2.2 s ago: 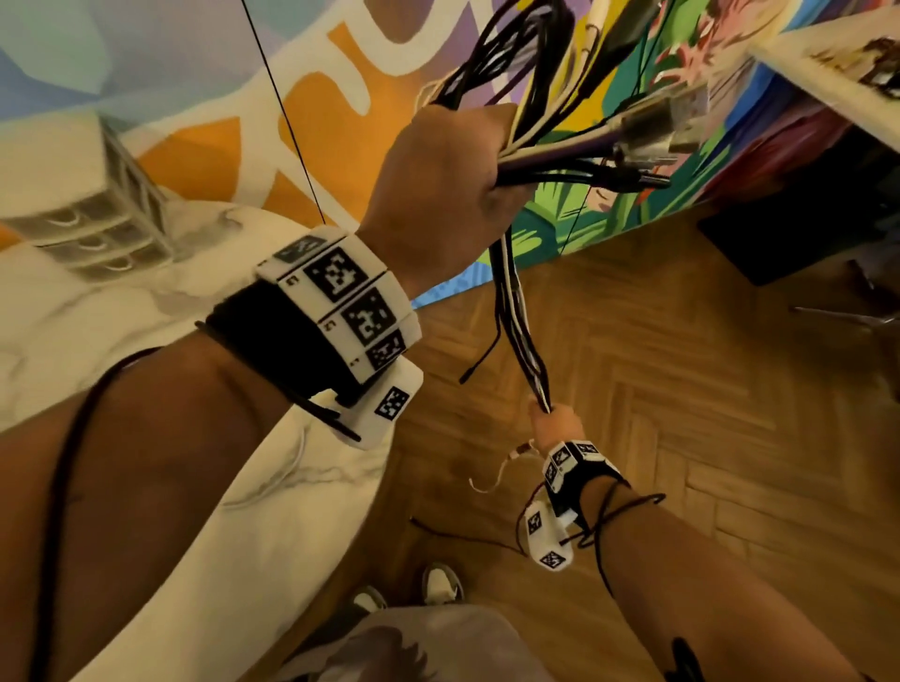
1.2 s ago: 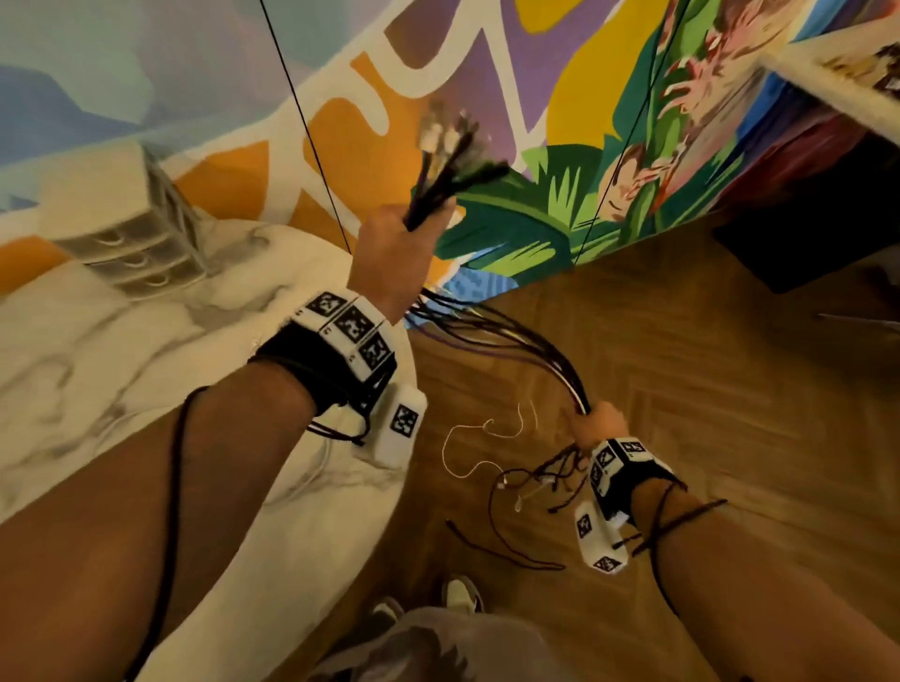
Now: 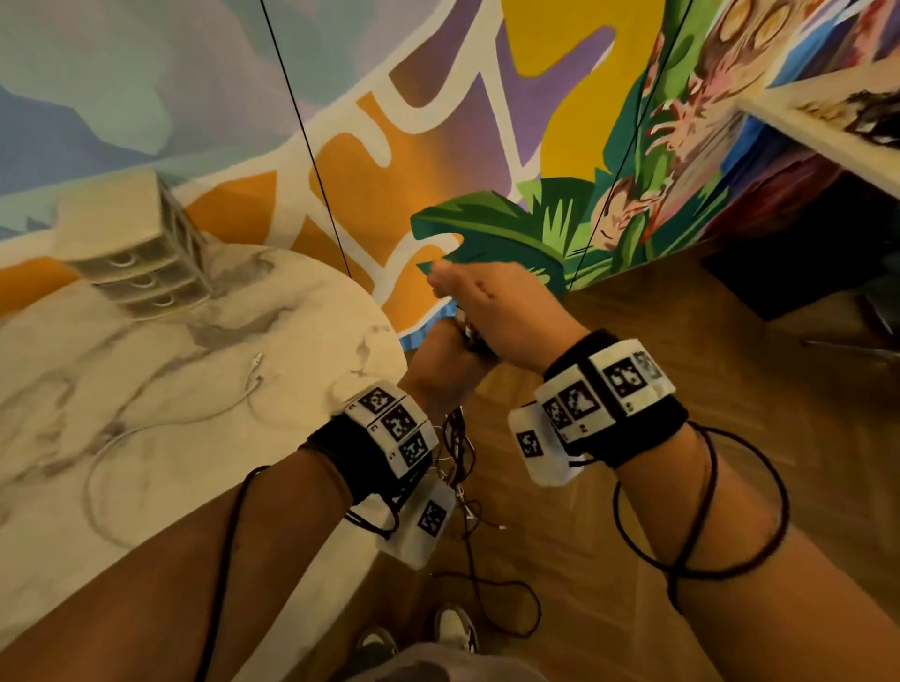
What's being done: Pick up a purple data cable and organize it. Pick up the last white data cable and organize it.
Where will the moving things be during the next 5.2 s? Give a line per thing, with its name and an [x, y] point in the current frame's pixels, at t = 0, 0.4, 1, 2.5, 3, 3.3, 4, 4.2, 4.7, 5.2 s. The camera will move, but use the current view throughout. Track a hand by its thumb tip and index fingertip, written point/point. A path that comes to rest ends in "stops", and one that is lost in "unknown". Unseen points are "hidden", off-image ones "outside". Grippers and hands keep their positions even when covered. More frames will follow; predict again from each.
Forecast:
bundle of black, white and purple cables: [461, 380] [455, 378] [448, 422] [470, 345] [460, 391] [454, 394] [442, 398] [439, 394] [451, 390] [457, 401]
white data cable: [93, 485] [93, 485] [93, 485] [93, 485] [144, 541] [132, 529] [116, 503] [84, 482] [95, 481] [110, 503]
left hand: [495, 341]/[500, 338] [484, 338]/[485, 327] [487, 339]/[483, 314] [475, 351]/[468, 319] [336, 518]/[332, 511] [327, 453]/[313, 453] [414, 399]/[417, 393] [417, 356]/[418, 348] [443, 349]/[456, 351] [443, 342]/[459, 342]
right hand: [438, 263]/[441, 293] [444, 288]/[420, 305] [420, 288]/[418, 296] [424, 350]/[413, 348] [421, 368]/[441, 389] [419, 373]/[440, 399] [409, 376]/[397, 397] [408, 383]/[403, 406] [414, 378]/[411, 415] [418, 386]/[419, 422]

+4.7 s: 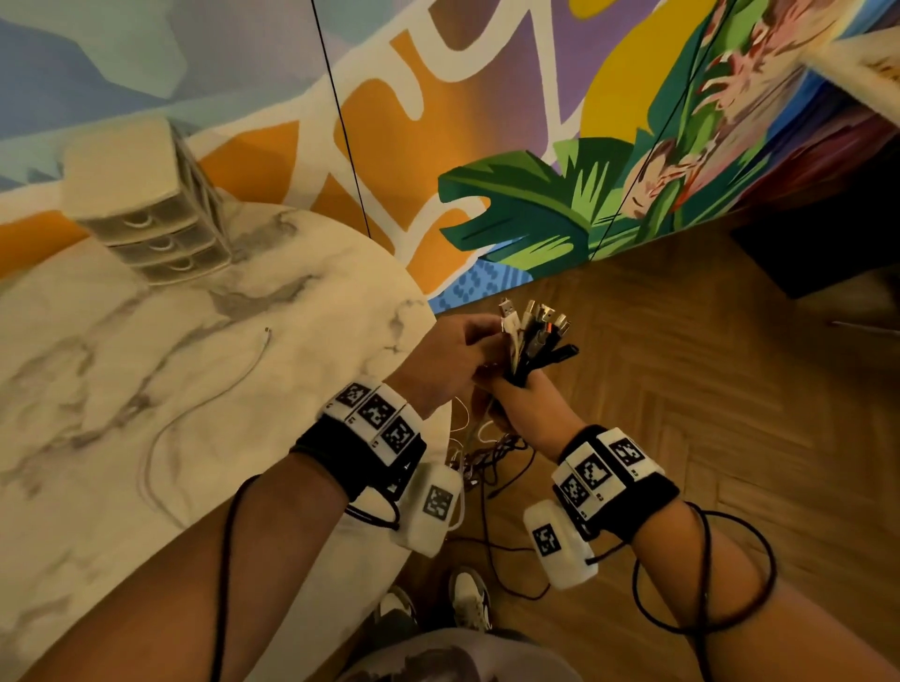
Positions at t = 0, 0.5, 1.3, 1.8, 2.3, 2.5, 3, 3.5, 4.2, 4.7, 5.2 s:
bundle of black, white and purple cables: [517, 382] [525, 395] [600, 378] [618, 390] [669, 400] [658, 402] [649, 349] [538, 294] [656, 344] [621, 219] [622, 258]
white data cable: [176, 518] [195, 541] [308, 540] [592, 458] [781, 564] [836, 567] hidden hidden hidden hidden hidden
left hand: [508, 337]/[523, 340] [507, 328]/[525, 329] [397, 474]/[390, 477] [532, 317]/[531, 371] [520, 511]/[501, 510] [655, 403]/[663, 381] [694, 308]/[678, 338] [694, 179]/[646, 222] [687, 336]/[655, 354] [702, 211]/[673, 235] [686, 250]/[656, 246]
right hand: [474, 367]/[476, 409] [482, 378]/[482, 417] [632, 287]/[625, 334] [651, 292]/[647, 328] [696, 306]/[697, 353] [649, 315]/[652, 342] [620, 338]/[606, 349] [575, 447]/[587, 471] [606, 374]/[627, 395] [576, 429]/[591, 452] [584, 448]/[585, 418]

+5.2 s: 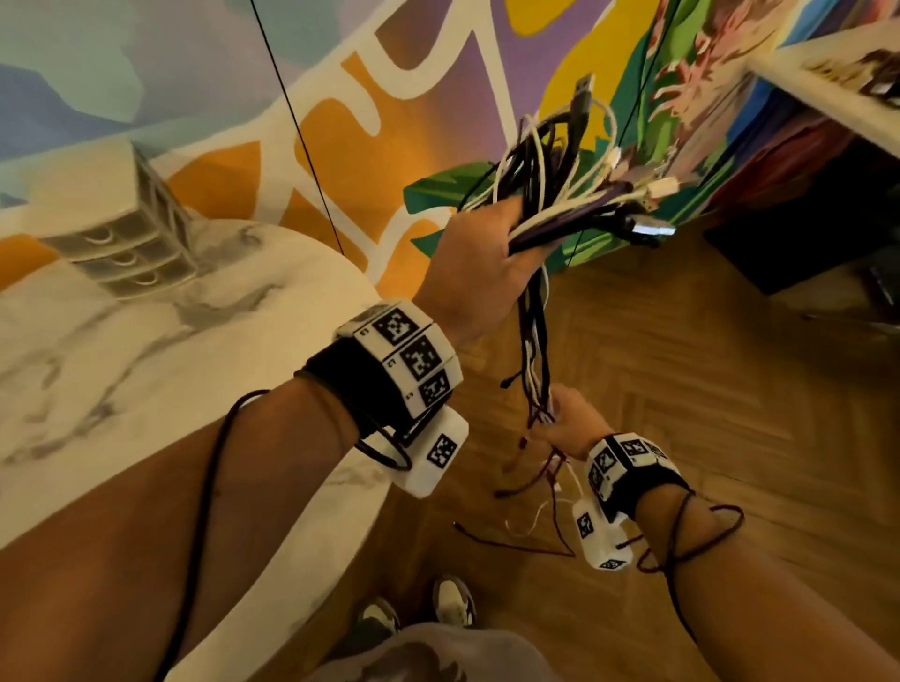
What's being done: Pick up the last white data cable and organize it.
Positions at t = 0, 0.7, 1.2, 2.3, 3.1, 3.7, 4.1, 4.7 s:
bundle of black, white and purple cables: [534, 246] [444, 311] [456, 323] [350, 349] [342, 362] [316, 290] [284, 284] [245, 328]
left hand: [559, 228]/[542, 228] [418, 203]/[384, 240] [483, 265]/[450, 308] [369, 294]/[377, 300] [385, 308]/[384, 312] [310, 203]/[288, 249] [240, 194]/[235, 237] [198, 200]/[155, 253]
right hand: [527, 435]/[529, 406] [532, 399]/[545, 419] [431, 351]/[430, 366] [303, 225]/[282, 224] [266, 222]/[267, 271] [324, 321]/[337, 334] unknown

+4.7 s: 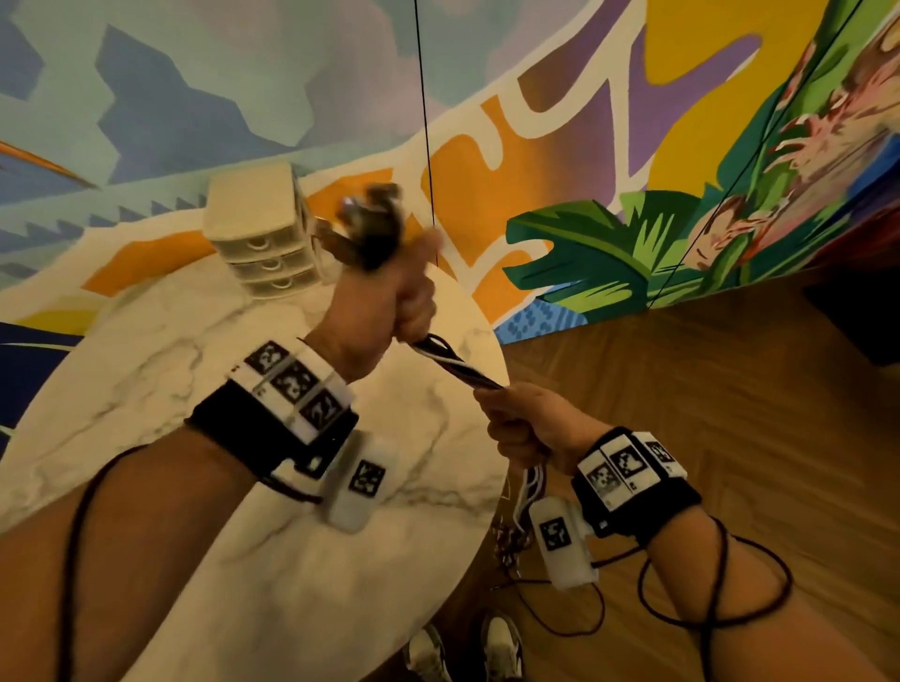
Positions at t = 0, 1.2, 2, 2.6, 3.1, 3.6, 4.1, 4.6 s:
bundle of black, white and purple cables: [439, 354] [441, 310] [438, 300] [416, 316] [364, 307] [390, 307] [418, 376] [405, 338]
left hand: [442, 239]/[401, 283] [439, 264]/[438, 277] [455, 273]/[460, 295] [441, 269]/[434, 308] [387, 275]/[369, 309] [389, 276]/[351, 326] [426, 309]/[410, 348] [395, 274]/[396, 309]
right hand: [470, 395]/[515, 408] [438, 355]/[452, 375] [445, 342]/[458, 369] [409, 333]/[439, 378] [383, 388]/[418, 403] [470, 378]/[482, 387] [493, 482]/[489, 434] [440, 401]/[445, 398]

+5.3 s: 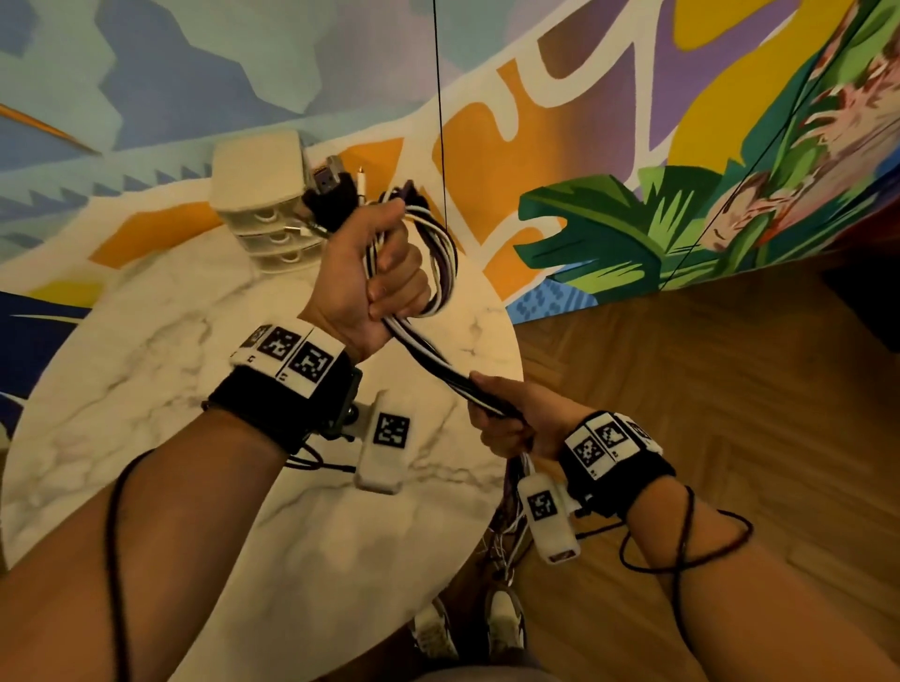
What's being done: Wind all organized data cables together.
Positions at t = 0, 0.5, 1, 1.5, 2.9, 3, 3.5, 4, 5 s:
bundle of black, white and purple cables: [408, 288] [387, 296] [362, 272] [388, 277] [443, 357] [433, 339] [423, 289] [438, 288] [432, 316]
left hand: [405, 208]/[381, 269] [372, 217]/[367, 266] [328, 185]/[327, 232] [385, 208]/[377, 263] [430, 409]/[420, 402] [421, 383]/[408, 376] [422, 319]/[413, 307] [456, 309]/[439, 330] [450, 289]/[483, 261]
right hand: [470, 376]/[483, 417] [444, 394]/[465, 380] [469, 345]/[475, 390] [480, 333]/[500, 382] [467, 332]/[500, 360] [462, 321]/[481, 354] [485, 291]/[499, 339] [478, 290]/[488, 347] [419, 414]/[419, 403]

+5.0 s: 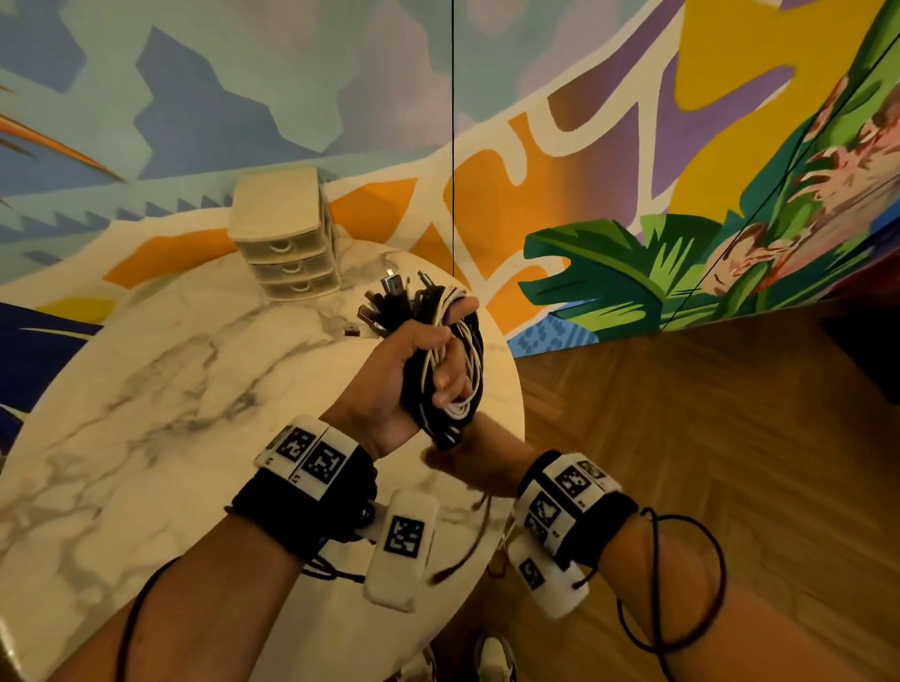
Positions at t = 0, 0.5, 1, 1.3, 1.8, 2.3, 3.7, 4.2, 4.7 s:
bundle of black, white and purple cables: [439, 359] [452, 402] [433, 380] [437, 346] [465, 394] [468, 366] [423, 377] [446, 359] [454, 412]
left hand: [459, 337]/[491, 309] [479, 436]/[497, 433] [451, 377]/[457, 386] [449, 323]/[460, 343] [473, 441]/[470, 448] [500, 393]/[498, 383] [413, 373]/[426, 367] [440, 359]/[454, 338] [456, 438]/[474, 407]
right hand: [421, 454]/[421, 443] [498, 433]/[521, 444] [499, 446]/[515, 447] [427, 483]/[420, 393] [480, 424]/[498, 432] [488, 346]/[472, 352] [410, 398]/[443, 342] [395, 475]/[419, 486] [488, 398]/[479, 405]

